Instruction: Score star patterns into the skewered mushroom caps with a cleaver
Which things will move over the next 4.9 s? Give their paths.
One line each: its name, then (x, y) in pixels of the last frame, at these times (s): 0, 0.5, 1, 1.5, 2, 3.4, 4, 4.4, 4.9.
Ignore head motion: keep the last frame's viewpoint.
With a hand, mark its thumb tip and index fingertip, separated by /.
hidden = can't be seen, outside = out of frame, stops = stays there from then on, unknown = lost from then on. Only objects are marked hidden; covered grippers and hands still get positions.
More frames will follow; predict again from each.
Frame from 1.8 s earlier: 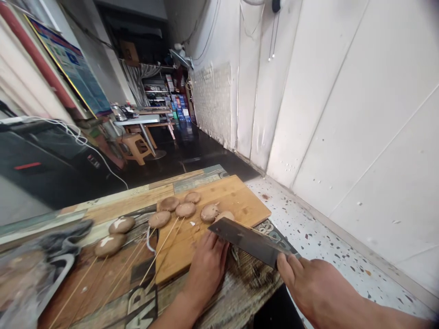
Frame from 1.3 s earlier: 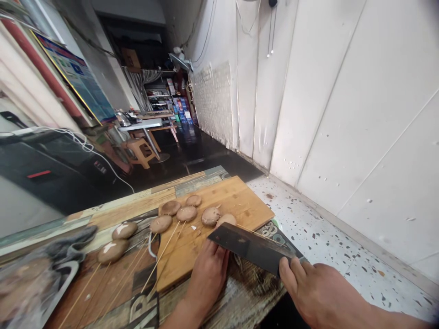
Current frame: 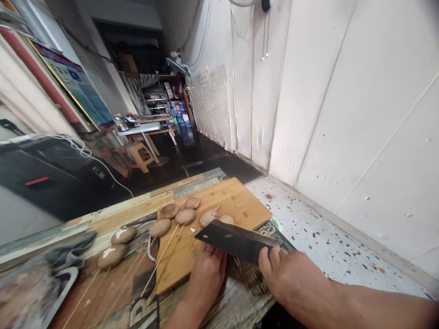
cleaver with wooden handle: (237, 242) (267, 230) (263, 236) (263, 237) (254, 234) (271, 238) (282, 237) (282, 237) (265, 233)
left hand: (225, 249)/(230, 244) (220, 248)/(228, 230) (219, 241)/(224, 230) (218, 241)/(223, 231) (218, 241)/(223, 232) (225, 228)/(228, 228) (236, 242)/(238, 252) (136, 242)/(135, 250) (211, 220)/(211, 212)
right hand: (280, 270)/(266, 255) (281, 234)/(291, 241) (280, 241)/(291, 248) (281, 244)/(290, 252) (273, 236)/(281, 243) (290, 243)/(294, 252) (301, 245)/(309, 258) (300, 244)/(308, 256) (279, 238)/(287, 248)

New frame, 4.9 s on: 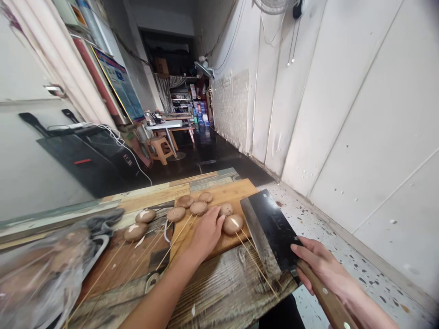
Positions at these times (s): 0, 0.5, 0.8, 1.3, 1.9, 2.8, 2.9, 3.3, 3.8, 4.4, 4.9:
cleaver with wooden handle: (273, 235) (255, 219) (256, 220) (254, 218) (254, 214) (244, 232) (244, 232) (243, 230) (230, 221) (260, 215) (258, 215)
left hand: (222, 215)/(223, 207) (222, 214)/(223, 207) (222, 215)/(224, 206) (223, 214)/(225, 207) (224, 216)/(227, 207) (224, 219)/(231, 218) (225, 219)/(230, 220) (225, 219)/(231, 220) (228, 220)/(233, 220) (231, 219)/(233, 215) (231, 219)/(232, 214)
right hand: (287, 242)/(295, 254) (268, 224)/(276, 229) (267, 224)/(276, 228) (267, 222)/(275, 227) (268, 219)/(273, 225) (283, 261)/(273, 259) (283, 260)/(272, 258) (281, 260)/(270, 251) (267, 249)/(258, 250) (275, 218)/(285, 225) (274, 217)/(284, 221)

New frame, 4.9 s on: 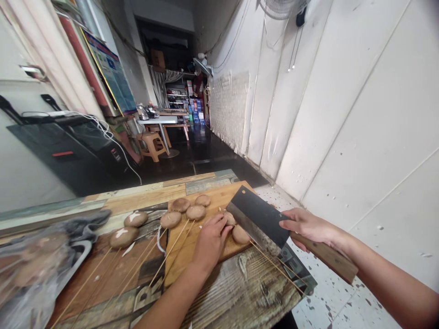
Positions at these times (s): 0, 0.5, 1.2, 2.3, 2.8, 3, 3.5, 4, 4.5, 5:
cleaver with wooden handle: (261, 222) (261, 223) (284, 230) (301, 256) (278, 256) (278, 256) (277, 255) (274, 247) (254, 251) (252, 250)
left hand: (231, 225)/(231, 219) (231, 225)/(232, 222) (230, 214)/(234, 215) (245, 241)/(238, 221) (236, 240)/(232, 224) (236, 240)/(232, 225) (236, 240)/(233, 225) (238, 240)/(234, 225) (233, 239)/(235, 231) (234, 239)/(233, 233)
right hand: (277, 224)/(288, 229) (279, 221)/(288, 228) (307, 237)/(318, 243) (316, 280)/(327, 300) (297, 266)/(301, 282) (297, 265)/(301, 280) (298, 261)/(306, 278) (292, 247)/(302, 260) (301, 297)/(287, 284) (299, 297)/(285, 281)

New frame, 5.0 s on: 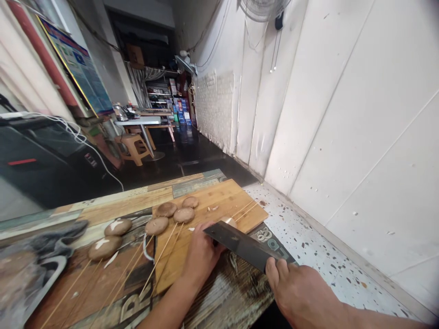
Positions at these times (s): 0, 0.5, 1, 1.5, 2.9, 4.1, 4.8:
cleaver with wooden handle: (240, 245) (228, 238) (262, 230) (264, 236) (263, 238) (245, 241) (241, 248)
double skewer with two mushrooms: (227, 224) (227, 223) (224, 229) (223, 230) (220, 230) (209, 235) (207, 237)
left hand: (223, 237)/(223, 231) (226, 237)/(228, 226) (225, 235)/(223, 223) (224, 235)/(223, 223) (226, 235)/(222, 221) (166, 232)/(171, 226) (208, 242)/(208, 226)
right hand: (283, 281)/(272, 269) (269, 269)/(254, 257) (277, 237)/(289, 248) (281, 241)/(290, 251) (281, 236)/(290, 245) (259, 259)/(268, 267) (255, 261)/(263, 269)

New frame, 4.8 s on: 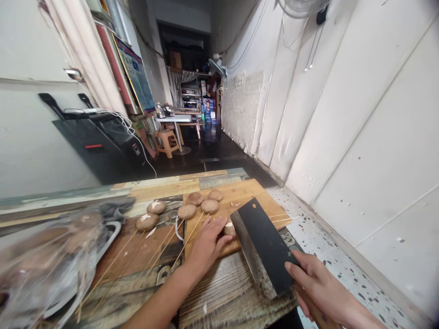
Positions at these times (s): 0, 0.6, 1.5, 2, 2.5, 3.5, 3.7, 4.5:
cleaver with wooden handle: (265, 248) (262, 239) (251, 259) (252, 259) (270, 243) (271, 244) (271, 240) (285, 242)
double skewer with two mushrooms: (230, 230) (247, 227) (248, 225) (249, 225) (237, 232) (236, 229) (236, 229) (241, 228)
right hand: (279, 264)/(287, 275) (294, 281)/(284, 276) (291, 304)/(275, 276) (283, 303)/(272, 273) (298, 268)/(302, 285) (289, 257)/(301, 264) (288, 248)/(299, 256) (309, 249)/(315, 264)

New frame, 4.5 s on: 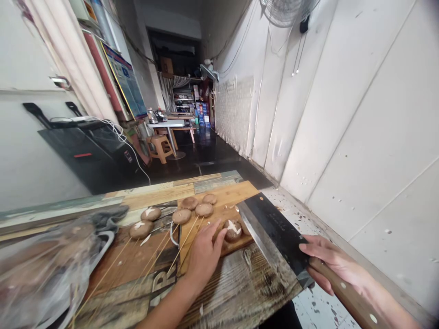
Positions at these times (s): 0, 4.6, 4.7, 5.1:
cleaver with wooden handle: (276, 239) hidden (293, 263) (265, 253)
double skewer with two mushrooms: (235, 229) (128, 223) stops
double skewer with two mushrooms: (206, 206) (226, 216) (227, 223) (226, 225)
left hand: (225, 229)/(224, 221) (229, 223)/(226, 208) (233, 231)/(228, 215) (226, 239)/(224, 227)

